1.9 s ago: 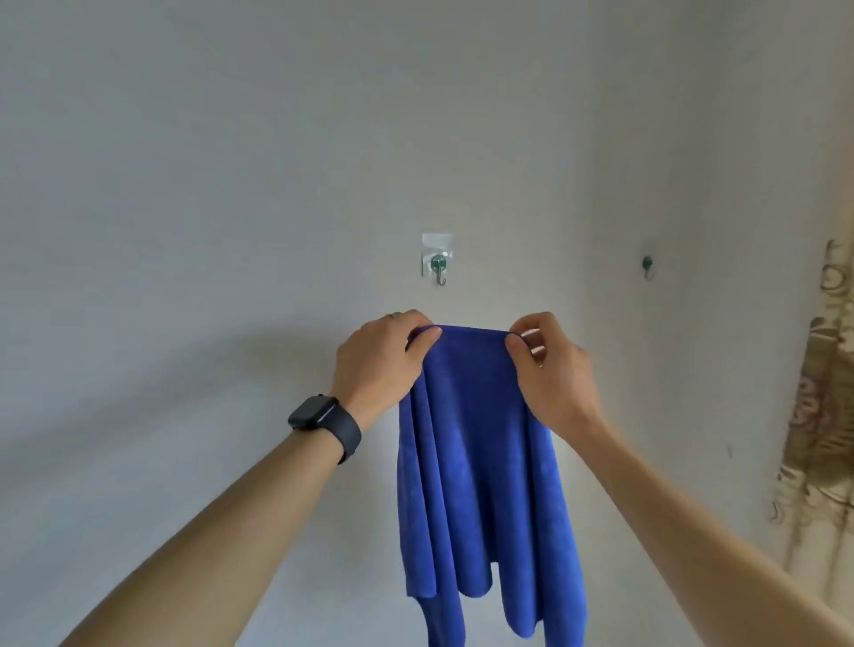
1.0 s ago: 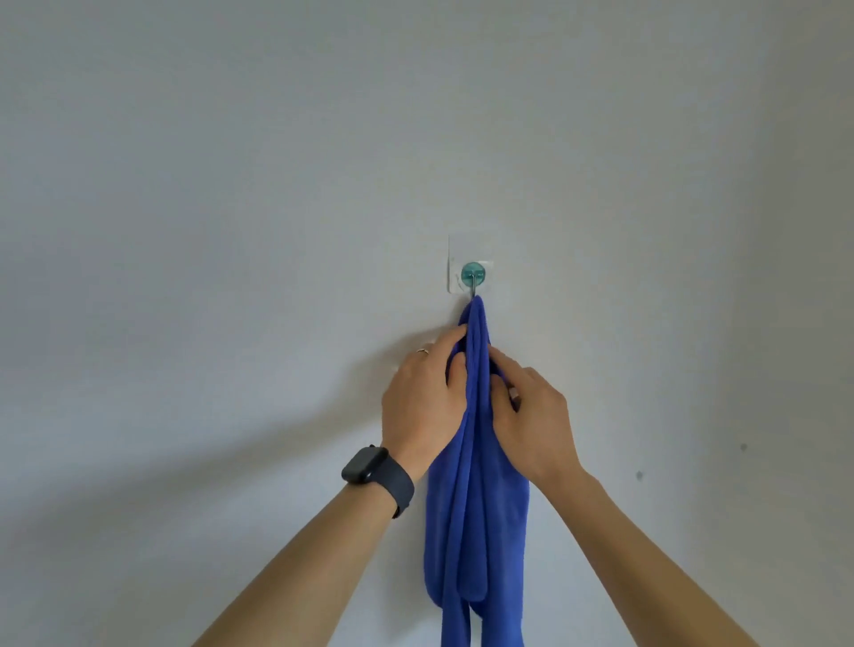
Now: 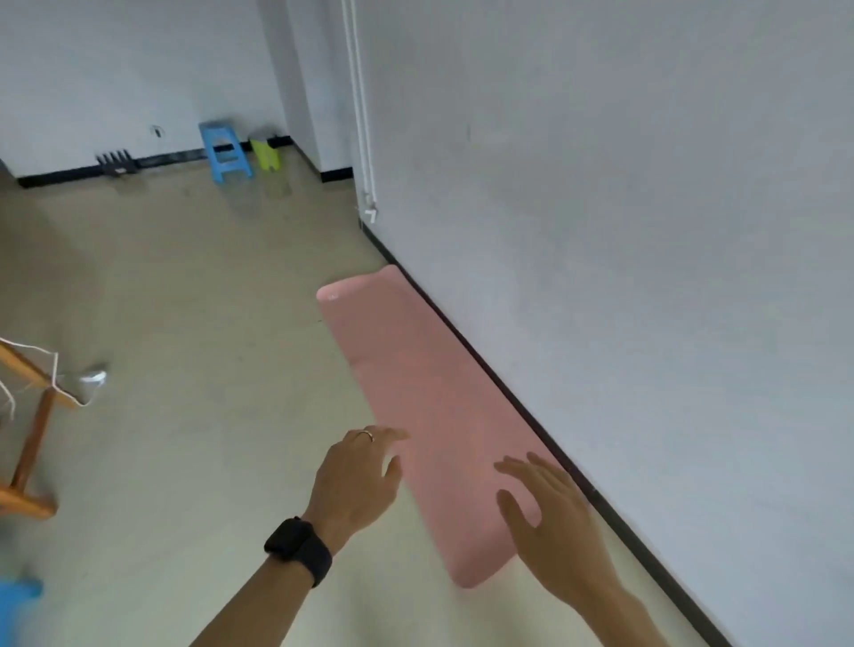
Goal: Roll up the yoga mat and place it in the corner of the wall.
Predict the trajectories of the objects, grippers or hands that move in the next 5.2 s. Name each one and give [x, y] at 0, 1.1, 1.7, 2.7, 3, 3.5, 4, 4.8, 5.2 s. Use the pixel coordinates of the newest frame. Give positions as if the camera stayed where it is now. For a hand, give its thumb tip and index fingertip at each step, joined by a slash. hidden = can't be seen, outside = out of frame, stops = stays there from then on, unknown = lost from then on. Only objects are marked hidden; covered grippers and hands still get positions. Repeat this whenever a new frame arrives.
pink yoga mat: [434, 407] [434, 407] [434, 407] [434, 407] [434, 407] [367, 296] [372, 308] stops
left hand: [397, 452]/[412, 427] [235, 219]/[244, 216] [273, 182]/[280, 184] [329, 258]/[339, 260] [345, 276]/[349, 276] [356, 279]/[358, 279] [361, 290]/[366, 284] [365, 294]/[373, 285] [371, 290]/[376, 287]
right hand: [502, 491]/[492, 462] [286, 213]/[290, 210] [304, 185]/[309, 186] [327, 261]/[336, 268] [329, 275]/[339, 283] [335, 293]/[336, 293] [335, 291]/[347, 300] [332, 300]/[343, 307] [336, 302]/[350, 306]

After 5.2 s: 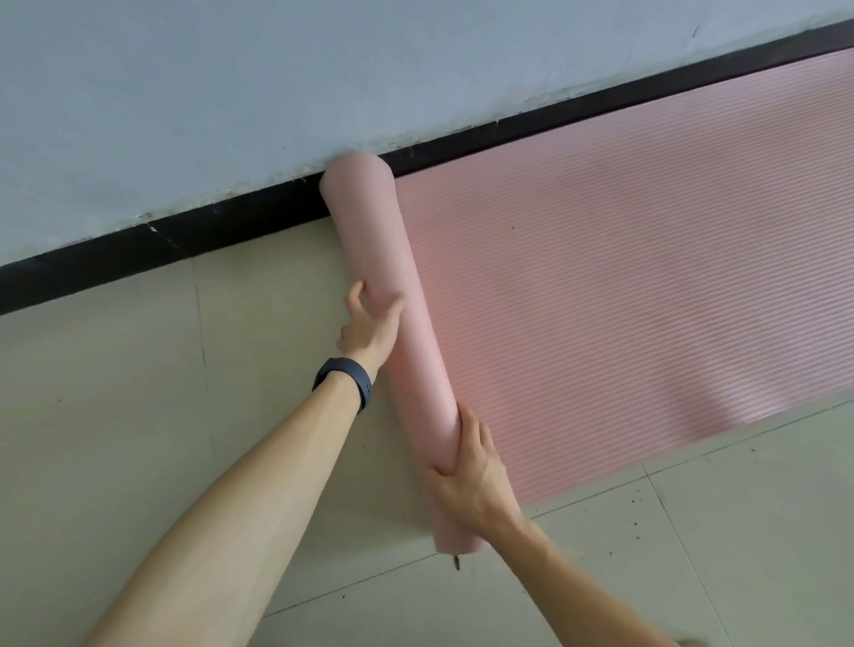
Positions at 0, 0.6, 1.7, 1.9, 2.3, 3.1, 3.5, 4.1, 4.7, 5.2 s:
pink yoga mat: [587, 293] [639, 281] [792, 231] [806, 229] outside outside outside outside outside outside
left hand: [403, 294]/[361, 284] [489, 298]/[416, 285] [564, 274]/[540, 257] [581, 284]/[541, 306] [723, 271]/[660, 246] [825, 274]/[757, 229] [791, 236]/[761, 216] outside/[811, 185] outside/[812, 170] outside
right hand: [432, 466]/[457, 402] [482, 466]/[526, 403] [634, 401]/[669, 346] [652, 402]/[674, 333] [680, 416]/[739, 347] [849, 350]/outside outside outside outside outside

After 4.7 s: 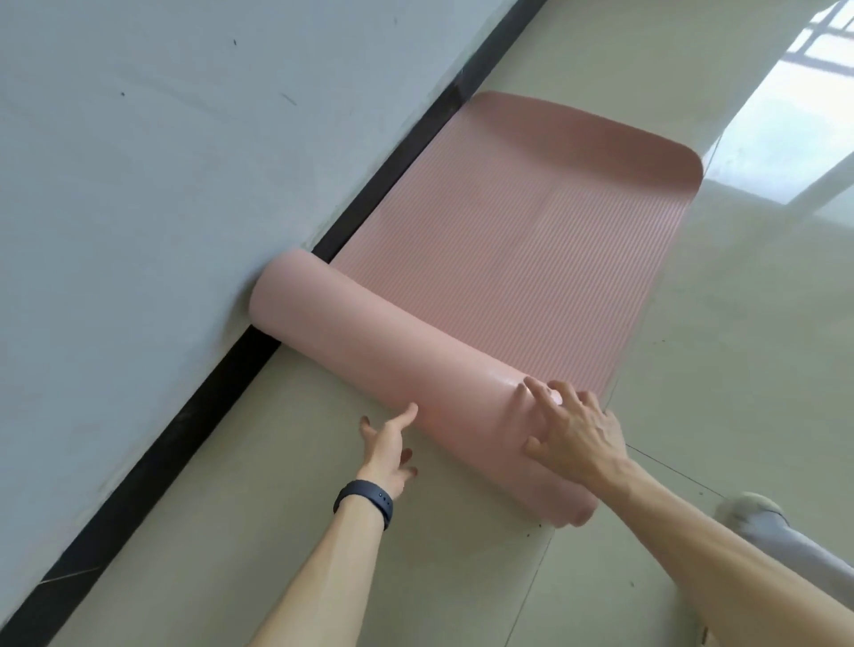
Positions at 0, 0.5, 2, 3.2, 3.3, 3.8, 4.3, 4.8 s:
pink yoga mat: [474, 307] [504, 260] [562, 176] [575, 177] [590, 168] outside outside outside
left hand: [422, 405]/[372, 409] [493, 292]/[461, 273] [607, 151]/[555, 150] [594, 90]/[577, 124] [621, 70]/[584, 108] outside outside outside
right hand: [526, 444]/[528, 382] [556, 373]/[555, 303] [714, 178]/[691, 150] [624, 78]/[619, 81] [656, 68]/[635, 67] outside outside outside

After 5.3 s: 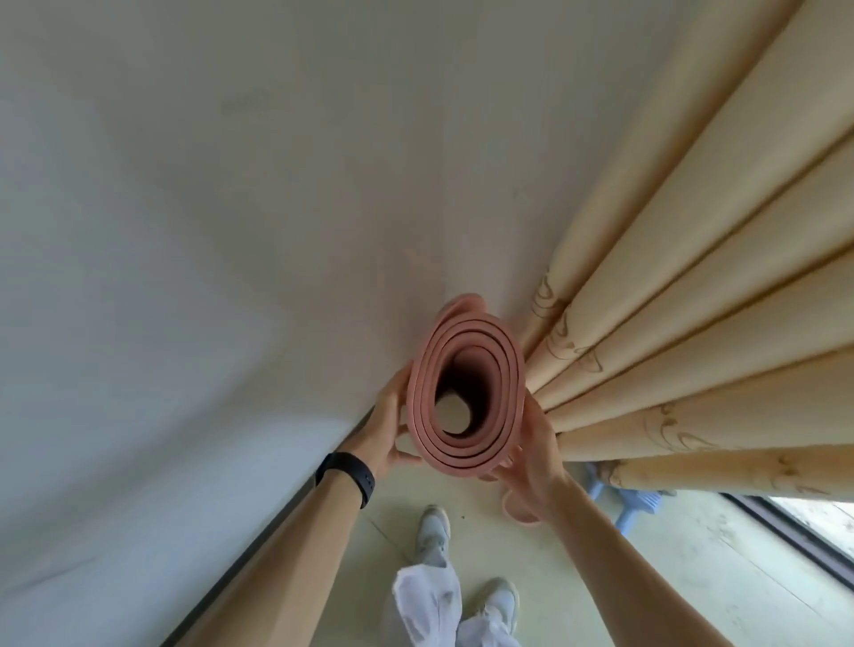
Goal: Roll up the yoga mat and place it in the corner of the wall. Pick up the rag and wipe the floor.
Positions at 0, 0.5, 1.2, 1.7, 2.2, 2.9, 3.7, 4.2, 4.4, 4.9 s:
pink yoga mat: [466, 394] [452, 342] [451, 315] [454, 319] [454, 319] hidden hidden hidden hidden hidden
left hand: [419, 360]/[436, 375] [405, 300]/[413, 308] [425, 294]/[397, 289] [423, 321]/[398, 314] [379, 396]/[368, 369] unknown
right hand: [516, 389]/[487, 392] [471, 314]/[476, 321] [465, 290]/[492, 291] [473, 317]/[493, 307] [527, 388]/[507, 381] unknown

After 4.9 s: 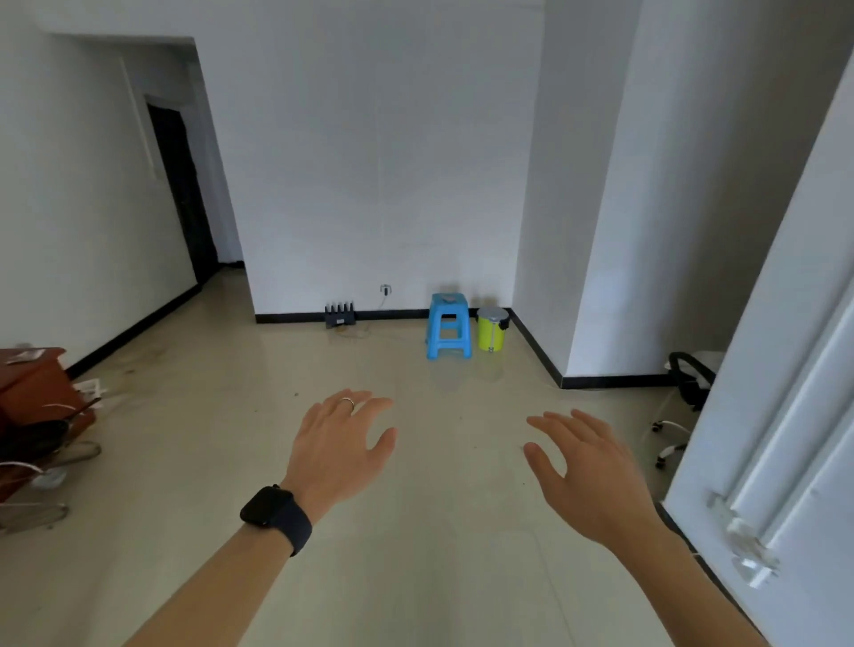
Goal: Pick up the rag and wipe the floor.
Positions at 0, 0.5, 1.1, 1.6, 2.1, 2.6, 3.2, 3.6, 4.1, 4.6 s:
small grey rag: [450, 297] [450, 297] [450, 297] [450, 297] [450, 297] [450, 297] [447, 293] [464, 264] [475, 271] [496, 302]
left hand: [391, 427]/[390, 395] [370, 284]/[368, 274] [402, 244]/[402, 240] [410, 244]/[408, 241] [425, 263]/[424, 263] [435, 282]/[433, 281] [436, 295]/[438, 297] [461, 267]/[469, 268] [479, 270]/[479, 270] [506, 300]/[508, 305]
right hand: [533, 447]/[530, 418] [436, 289]/[438, 281] [446, 245]/[449, 242] [441, 246]/[442, 244] [444, 265]/[447, 265] [447, 283]/[451, 286] [450, 293]/[450, 294] [463, 267]/[464, 263] [472, 274]/[473, 272] [489, 302]/[490, 302]

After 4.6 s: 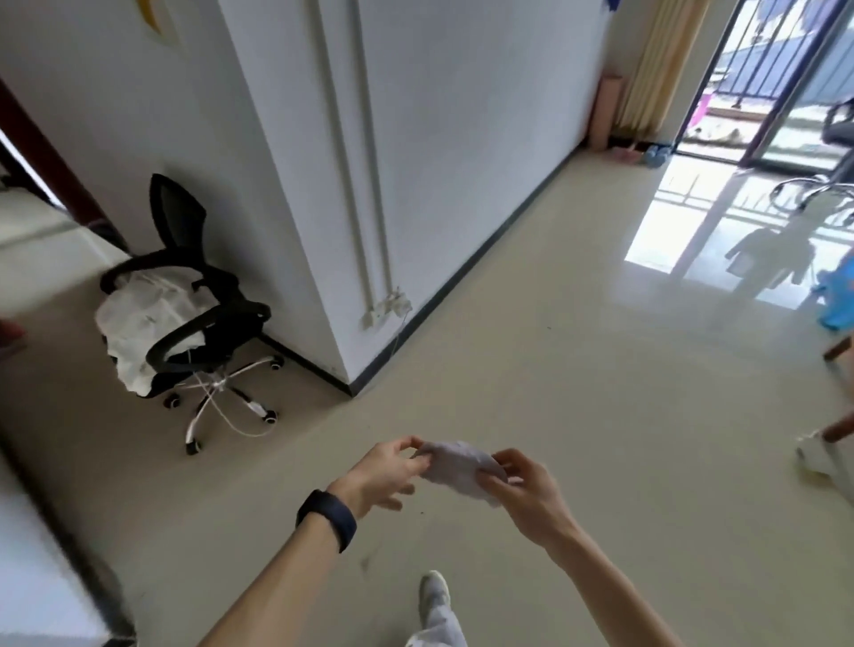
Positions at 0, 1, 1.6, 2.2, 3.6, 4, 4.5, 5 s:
small grey rag: [460, 468] [575, 201] [561, 165] [526, 222] [477, 317] [487, 328] [481, 306] [467, 285]
left hand: [433, 449]/[430, 446] [573, 189]/[565, 192] [554, 160]/[548, 166] [525, 235]/[521, 239] [501, 330]/[480, 335] [499, 331]/[480, 335] [495, 332]/[472, 333] [496, 333]/[472, 334]
right hand: [480, 481]/[483, 476] [578, 193]/[585, 201] [564, 158]/[561, 160] [527, 219]/[526, 220] [486, 319]/[476, 322] [499, 326]/[492, 331] [490, 307]/[480, 309] [470, 293]/[461, 291]

